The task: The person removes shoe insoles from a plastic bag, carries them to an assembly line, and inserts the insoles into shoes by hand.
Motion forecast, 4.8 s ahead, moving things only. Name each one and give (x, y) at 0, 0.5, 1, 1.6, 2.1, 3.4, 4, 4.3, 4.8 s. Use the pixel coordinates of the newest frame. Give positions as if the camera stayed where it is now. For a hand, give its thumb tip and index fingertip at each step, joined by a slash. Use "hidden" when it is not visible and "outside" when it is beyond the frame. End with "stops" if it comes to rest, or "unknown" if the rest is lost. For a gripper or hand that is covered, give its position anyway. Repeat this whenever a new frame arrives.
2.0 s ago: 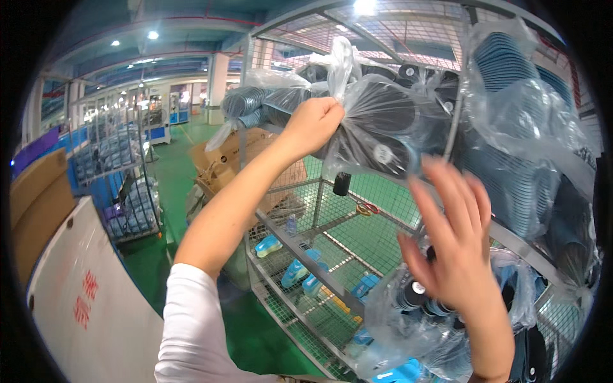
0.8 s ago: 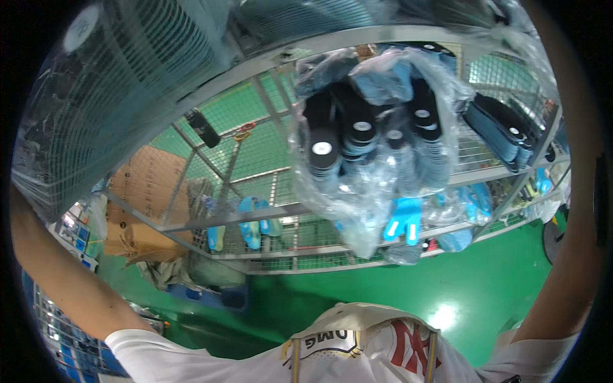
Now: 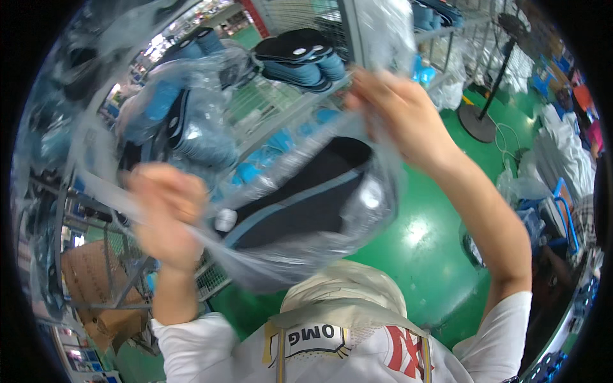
clear plastic bag: (297, 211) (408, 197) (397, 189) (383, 167) (381, 185) (379, 181) (384, 184) stops
stack of black insoles: (292, 196) (412, 200) (396, 194) (381, 172) (378, 193) (374, 192) (377, 196) stops
left hand: (133, 188)/(170, 192) (385, 230)/(387, 226) (381, 221)/(380, 219) (364, 188)/(363, 186) (361, 196)/(358, 197) (364, 189)/(360, 187) (369, 186)/(366, 184) (369, 189)/(368, 193) (374, 184)/(367, 187)
right hand: (351, 70)/(344, 106) (426, 169)/(423, 178) (401, 168)/(401, 174) (374, 182)/(373, 183) (392, 208)/(392, 209) (383, 181)/(384, 187) (385, 188)/(387, 189) (386, 191)/(384, 194) (393, 190)/(387, 194)

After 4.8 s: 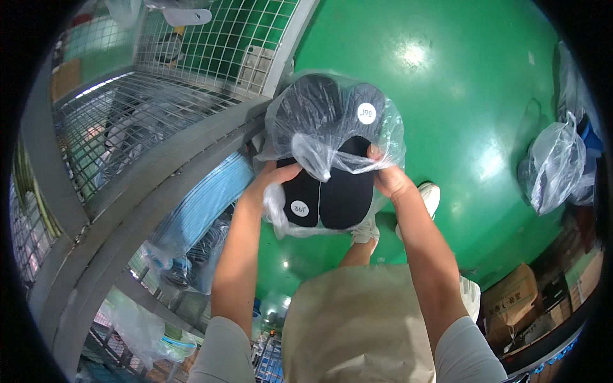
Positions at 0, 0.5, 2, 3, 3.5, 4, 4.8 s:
stack of black insoles: (324, 187) (352, 241) hidden hidden hidden hidden hidden
left hand: (295, 167)/(289, 146) (305, 241)/(309, 215) unknown
right hand: (358, 148)/(347, 145) (391, 238)/(379, 200) unknown

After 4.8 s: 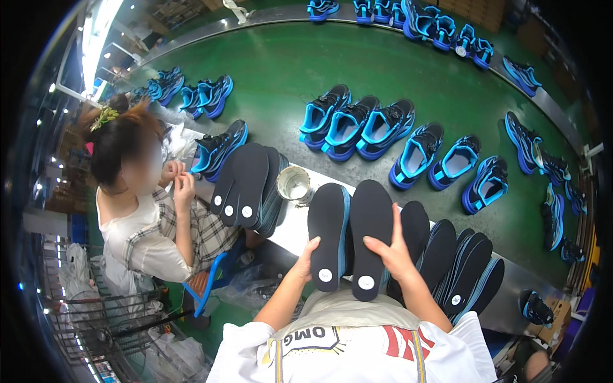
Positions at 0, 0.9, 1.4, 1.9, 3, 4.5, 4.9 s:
stack of black insoles: (351, 237) (379, 234) (378, 238) (394, 244) stops
black and blue sneaker: (218, 149) (218, 149) (278, 109) (292, 113) (301, 118) (389, 121) (386, 133)
black and blue sneaker: (351, 127) (351, 127) (351, 127) (351, 127) (351, 127) (450, 163) (442, 159)
left hand: (316, 238)/(330, 236) (326, 222)/(354, 223) (263, 136)/(258, 118) (280, 116)/(281, 100) (209, 102)/(209, 104) (400, 155)/(405, 137) (391, 117)/(393, 106)
right hand: (370, 239)/(395, 204) (397, 235)/(387, 229) (377, 244)/(398, 205) (360, 172)/(369, 151) (352, 186)/(350, 152) (470, 196)/(459, 177) (363, 272)/(377, 255)

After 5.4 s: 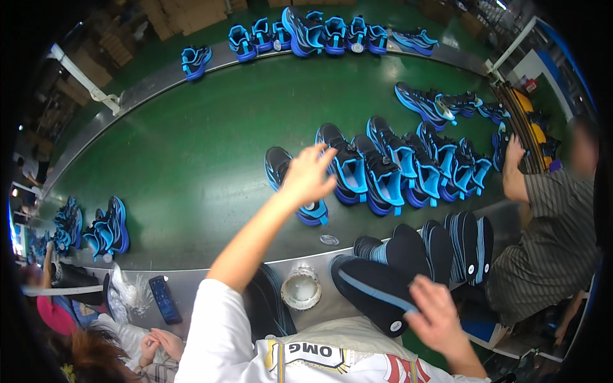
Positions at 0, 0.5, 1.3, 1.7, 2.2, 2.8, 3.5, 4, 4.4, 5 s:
black and blue sneaker: (342, 163) (339, 174) (333, 176) (327, 179) (331, 180) (328, 176) (322, 178) stops
black and blue sneaker: (378, 174) (378, 174) (378, 174) (378, 174) (378, 174) (378, 174) (378, 174) (378, 174) (364, 174) (366, 176)
black insole with blue underside: (375, 285) (376, 180) (343, 181) (339, 186) (343, 188) (343, 188) (336, 188) (327, 185) stops
black insole with blue underside: hidden hidden hidden hidden hidden hidden hidden hidden (414, 277) (406, 187)
left hand: (329, 178)/(332, 147) (336, 150)/(328, 149) (330, 159)/(324, 156) (326, 158)/(322, 154) (328, 160)/(324, 158) (334, 170)/(329, 156) (323, 176)/(318, 166) (297, 137)/(296, 132) (375, 183)/(376, 153) (368, 161)/(355, 148)
right hand: (408, 315)/(417, 285) (393, 203)/(398, 202) (345, 196)/(347, 192) (350, 207)/(355, 204) (350, 205)/(350, 203) (346, 216)/(357, 213) (348, 224)/(336, 198) (402, 310)/(405, 294) (433, 320)/(442, 287) (417, 213)/(418, 210)

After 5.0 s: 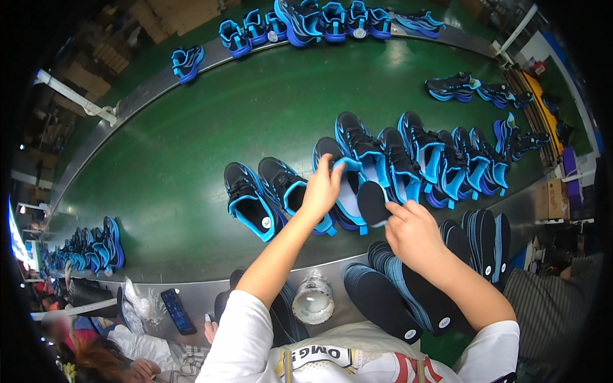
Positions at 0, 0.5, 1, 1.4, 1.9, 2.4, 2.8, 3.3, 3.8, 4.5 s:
black and blue sneaker: (252, 201) (252, 201) (252, 201) (252, 201) (252, 201) (252, 201) (252, 201) (237, 205) (200, 214) (188, 222)
black and blue sneaker: (292, 194) (292, 194) (292, 194) (292, 194) (292, 194) (292, 194) (292, 194) (279, 198) (235, 207) (221, 213)
black and blue sneaker: (399, 168) (399, 168) (399, 168) (399, 168) (399, 168) (399, 168) (399, 168) (396, 162) (400, 165) (422, 151)
black insole with blue underside: (298, 198) (298, 198) (298, 198) (298, 198) (298, 198) (298, 198) (298, 198) (282, 208) (235, 214) (222, 224)
black insole with blue underside: (374, 204) (348, 192) (350, 189) (350, 190) (350, 196) (350, 201) (345, 199) (334, 197) stops
left hand: (340, 171)/(327, 156) (334, 162)/(325, 160) (337, 163)/(332, 173) (336, 166)/(331, 173) (342, 182)/(337, 166) (336, 183)/(332, 171) (296, 202)/(291, 208) (306, 236)/(290, 236) (269, 239)/(253, 233) (318, 179)/(316, 164)
right hand: (388, 231)/(390, 226) (352, 213)/(358, 200) (347, 199)/(348, 199) (347, 204)/(347, 199) (354, 217)/(355, 211) (357, 233)/(357, 224) (354, 230)/(343, 214) (390, 229)/(390, 208) (409, 208)/(413, 197) (465, 301)/(477, 269)

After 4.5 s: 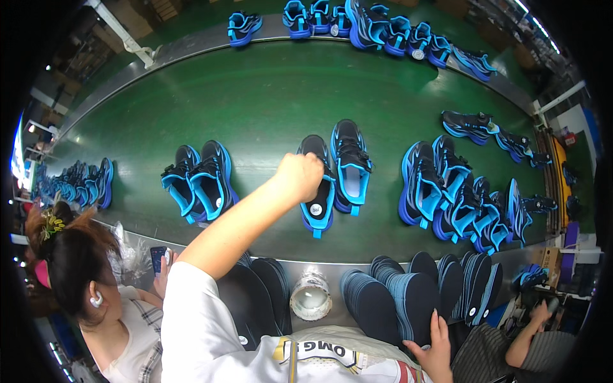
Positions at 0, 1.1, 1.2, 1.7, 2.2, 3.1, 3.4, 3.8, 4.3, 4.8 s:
black and blue sneaker: (316, 185) (304, 180) stops
black and blue sneaker: (351, 165) (361, 191) (360, 190) (360, 188) (361, 189) (359, 191) (361, 191) (363, 191) (362, 196) (375, 206)
black insole with blue underside: (317, 200) (302, 198) (302, 198) (302, 198) (302, 198) (302, 198) (302, 198) (302, 198) hidden hidden
black insole with blue underside: hidden (368, 197) (369, 197) (372, 195) (368, 196) (371, 199) (375, 202) (374, 199) (371, 209) (391, 222)
left hand: (305, 178)/(307, 165) (359, 165)/(354, 180) (358, 167)/(354, 180) (367, 165)/(357, 162) (358, 164)/(357, 175) (364, 169)/(355, 159) (369, 185)/(364, 173) (364, 184)/(361, 178) (360, 180)/(357, 176) (356, 149)/(352, 154)
right hand: (412, 339)/(434, 313) (376, 216)/(377, 217) (382, 213)/(382, 215) (381, 216)/(385, 207) (369, 204)/(372, 199) (380, 219)/(380, 213) (375, 236)/(385, 218) (374, 232)/(381, 217) (410, 338)/(412, 323) (408, 343)/(424, 326)

